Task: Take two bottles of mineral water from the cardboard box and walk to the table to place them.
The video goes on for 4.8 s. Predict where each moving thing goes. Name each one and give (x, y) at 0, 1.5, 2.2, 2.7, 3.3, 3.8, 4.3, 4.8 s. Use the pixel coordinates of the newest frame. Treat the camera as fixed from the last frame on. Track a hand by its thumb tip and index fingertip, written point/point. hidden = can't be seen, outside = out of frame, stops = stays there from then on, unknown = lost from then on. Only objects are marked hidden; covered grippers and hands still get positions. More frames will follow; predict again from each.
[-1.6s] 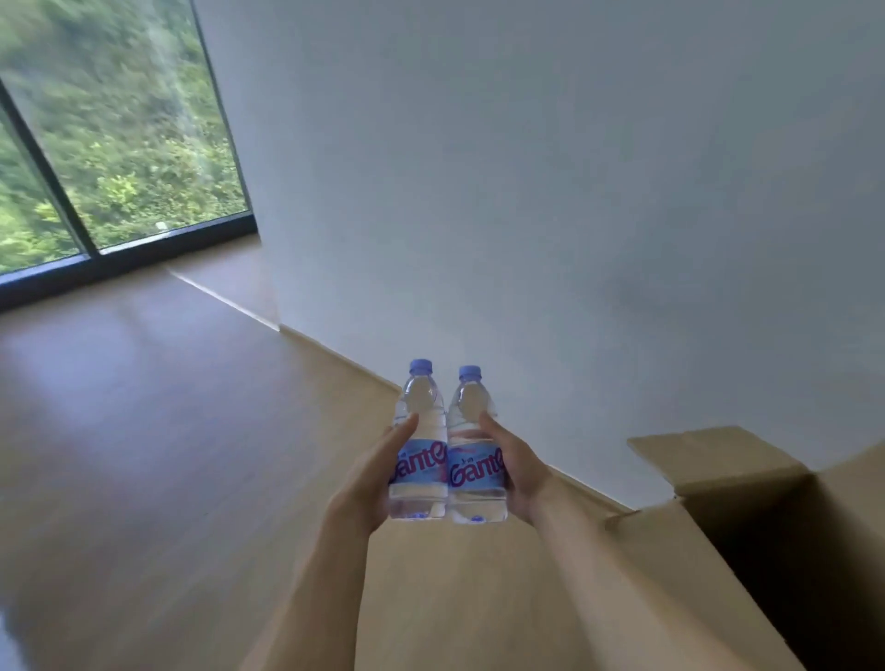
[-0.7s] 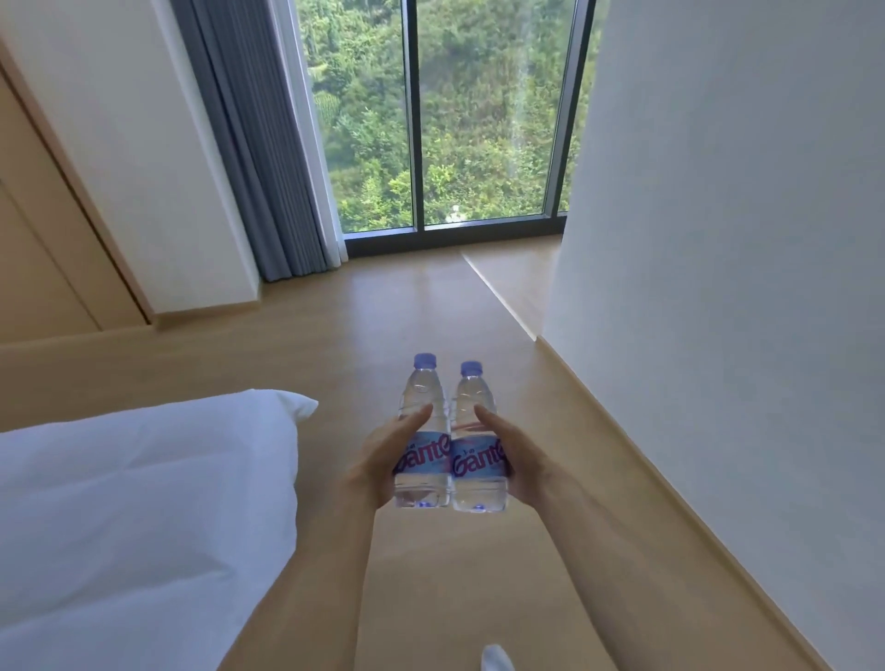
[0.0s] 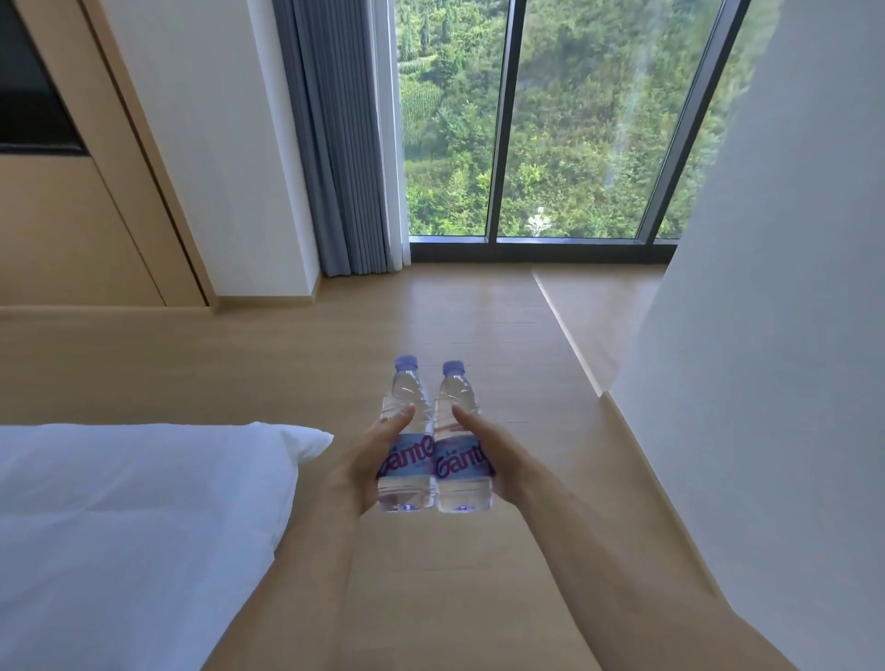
blue-capped Ganten water bottle: (407, 439) (288, 238) (192, 229) (99, 219) outside outside outside outside
blue-capped Ganten water bottle: (460, 440) (313, 235) (215, 225) (124, 216) (21, 208) outside outside outside
left hand: (416, 408)/(425, 415) (290, 223)/(291, 236) (189, 210)/(196, 228) (95, 201)/(98, 218) outside outside outside outside
right hand: (446, 412)/(435, 430) (301, 221)/(302, 239) (202, 216)/(205, 230) (106, 203)/(112, 223) (0, 196)/(4, 214) outside outside outside

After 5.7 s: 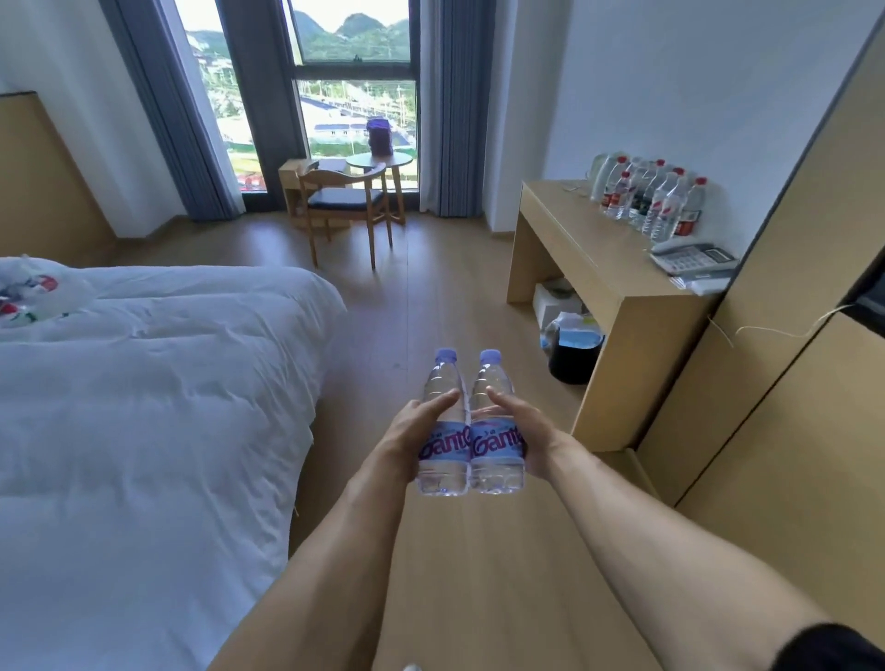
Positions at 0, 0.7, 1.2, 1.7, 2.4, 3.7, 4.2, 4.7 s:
blue-capped Ganten water bottle: (444, 426) (443, 292) (456, 236) (481, 207) (537, 193) (610, 193) stops
blue-capped Ganten water bottle: (495, 426) (475, 297) (481, 239) (502, 213) (553, 197) (622, 202) stops
left hand: (466, 396)/(451, 407) (457, 271)/(451, 286) (466, 219)/(463, 232) (490, 196)/(487, 203) (548, 179)/(545, 193) (606, 195)/(620, 190) (605, 198)/(619, 194) (615, 188)/(627, 183)
right hand: (482, 393)/(474, 413) (465, 273)/(462, 294) (473, 221)/(470, 237) (497, 197)/(496, 213) (552, 186)/(550, 196) (612, 200)/(630, 203) (610, 206)/(633, 204) (619, 199)/(633, 195)

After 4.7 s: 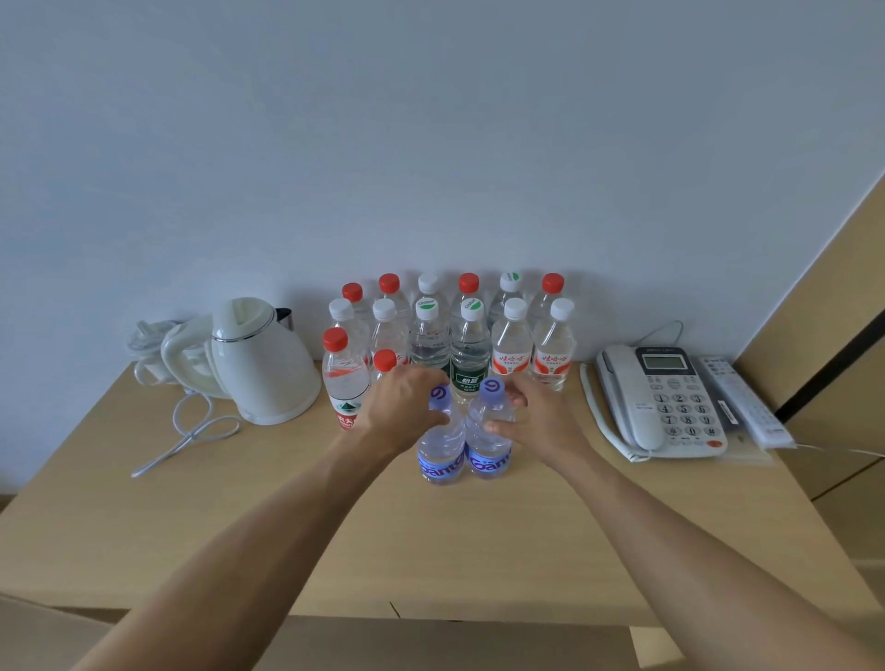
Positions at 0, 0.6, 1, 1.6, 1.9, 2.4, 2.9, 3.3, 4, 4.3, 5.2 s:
blue-capped Ganten water bottle: (441, 437) (434, 404) (434, 401) (433, 403) (434, 401) (433, 401) (432, 402) (433, 401) (433, 401) (432, 409) (432, 409)
blue-capped Ganten water bottle: (489, 430) (489, 429) (485, 418) (476, 399) (476, 398) (478, 397) (476, 398) (477, 397) (477, 398) (477, 407) (477, 407)
left hand: (448, 415)/(442, 381) (437, 377)/(436, 354) (427, 364)/(430, 349) (430, 366)/(425, 350) (434, 366)/(420, 354) (435, 368)/(418, 354) (436, 368)/(418, 356) (436, 369)/(418, 357) (440, 373)/(416, 357) (449, 317)/(431, 318) outside
right hand: (487, 428)/(495, 395) (484, 424)/(496, 388) (482, 412)/(495, 381) (473, 392)/(486, 370) (473, 396)/(487, 374) (474, 395)/(487, 371) (468, 392)/(490, 372) (471, 390)/(489, 371) (472, 392)/(489, 370) (478, 366)/(492, 353) outside

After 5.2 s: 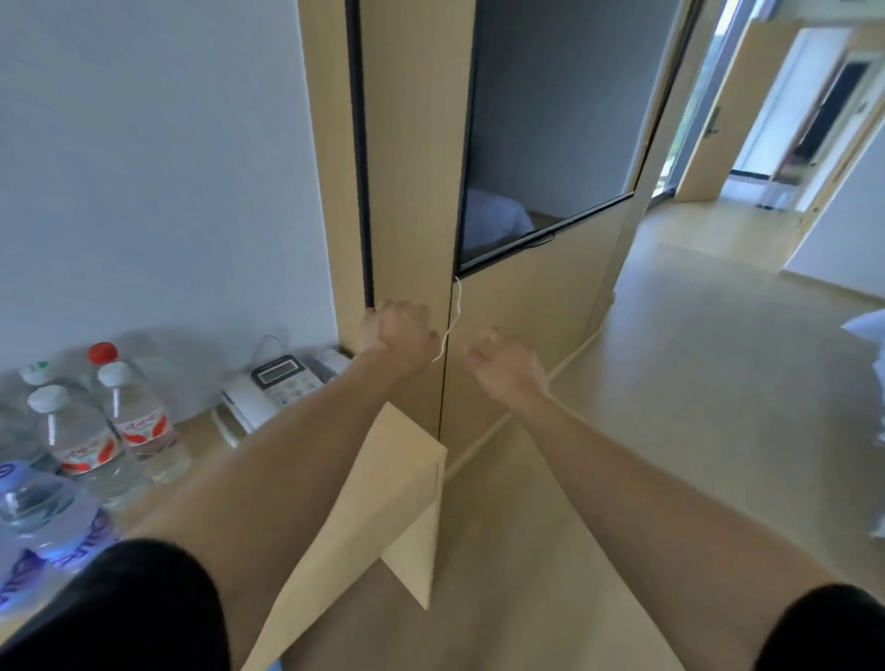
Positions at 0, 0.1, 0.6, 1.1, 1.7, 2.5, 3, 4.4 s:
left hand: (429, 328)/(416, 323) (497, 330)/(480, 323) (739, 364)/(729, 355) (759, 318)/(762, 311) (789, 294)/(787, 292) (855, 262)/(848, 259) (845, 233)/(842, 233) (879, 210)/(875, 209)
right hand: (469, 343)/(479, 340) (537, 348)/(547, 337) (812, 397)/(829, 398) (828, 354)/(853, 354) (843, 326)/(867, 324) outside outside outside

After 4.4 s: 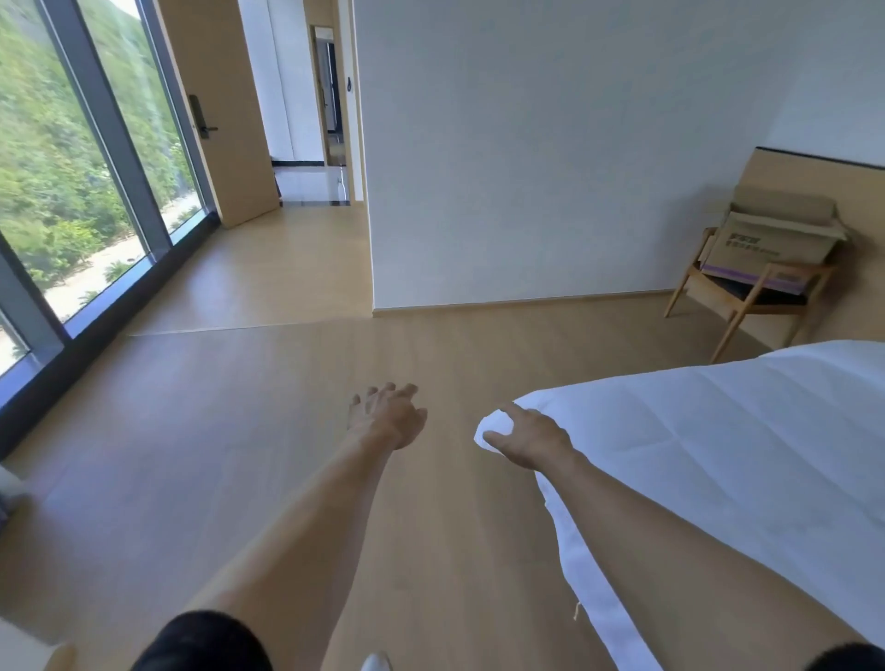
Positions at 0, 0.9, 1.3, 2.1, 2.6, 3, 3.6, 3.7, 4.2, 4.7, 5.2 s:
left hand: (423, 406)/(414, 386) (424, 269)/(423, 264) (443, 232)/(442, 229) (523, 208)/(527, 207) (574, 213)/(579, 215) (628, 203)/(631, 205) (701, 216)/(704, 219) (711, 215)/(713, 219) (750, 215)/(752, 218) (784, 202)/(784, 202) (781, 201)/(779, 202)
right hand: (487, 430)/(501, 405) (461, 284)/(477, 279) (470, 251)/(482, 250) (535, 219)/(551, 221) (586, 219)/(603, 221) (638, 218)/(654, 222) (707, 223)/(725, 227) (718, 221)/(736, 226) (759, 216)/(777, 220) (804, 210)/(816, 213) (806, 203)/(817, 202)

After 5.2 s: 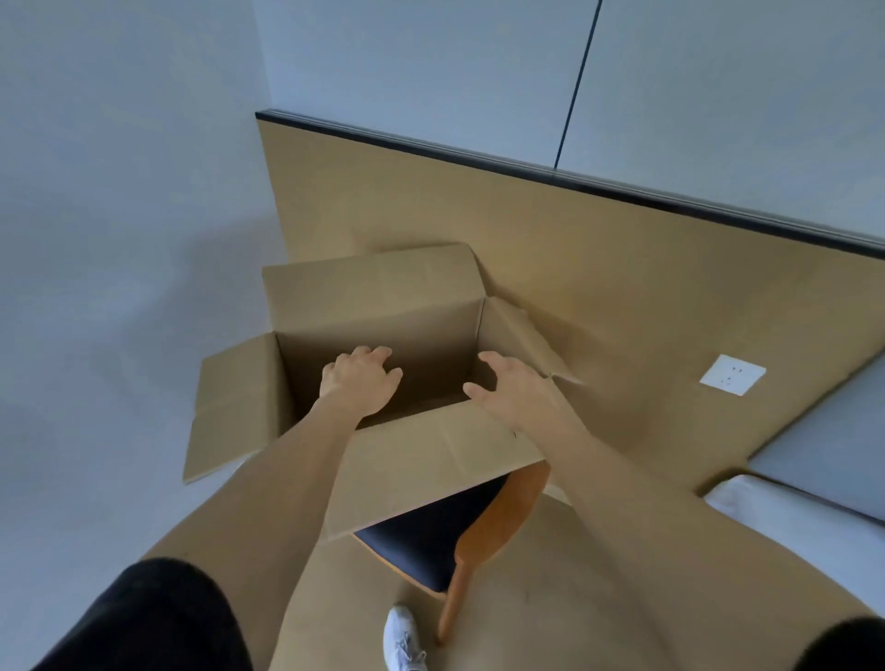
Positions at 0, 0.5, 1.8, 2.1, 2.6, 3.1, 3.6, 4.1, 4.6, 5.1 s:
blue-capped water bottle with colorful label: hidden (363, 437) (409, 408) (419, 412) (419, 413) (419, 413) (419, 413) (419, 417) (417, 404) (425, 340)
blue-capped water bottle with colorful label: hidden hidden (317, 461) (317, 461) (339, 462) (358, 427) (383, 403) (377, 421) (387, 402) (383, 332)
left hand: (394, 367)/(387, 348) (382, 349)/(374, 339) (408, 414)/(402, 411) (425, 401)/(416, 393) (337, 462)/(328, 455) (362, 425)/(351, 420) (383, 415)/(381, 400) (375, 445)/(371, 415) (387, 425)/(379, 404) (394, 339)/(390, 335)
right hand: (468, 382)/(482, 350) (438, 353)/(447, 334) (453, 358)/(458, 346) (460, 362)/(465, 350) (440, 372)/(445, 361) (434, 384)/(436, 370) (433, 411)/(426, 389) (428, 434)/(413, 407) (421, 420)/(414, 399) (425, 333)/(424, 336)

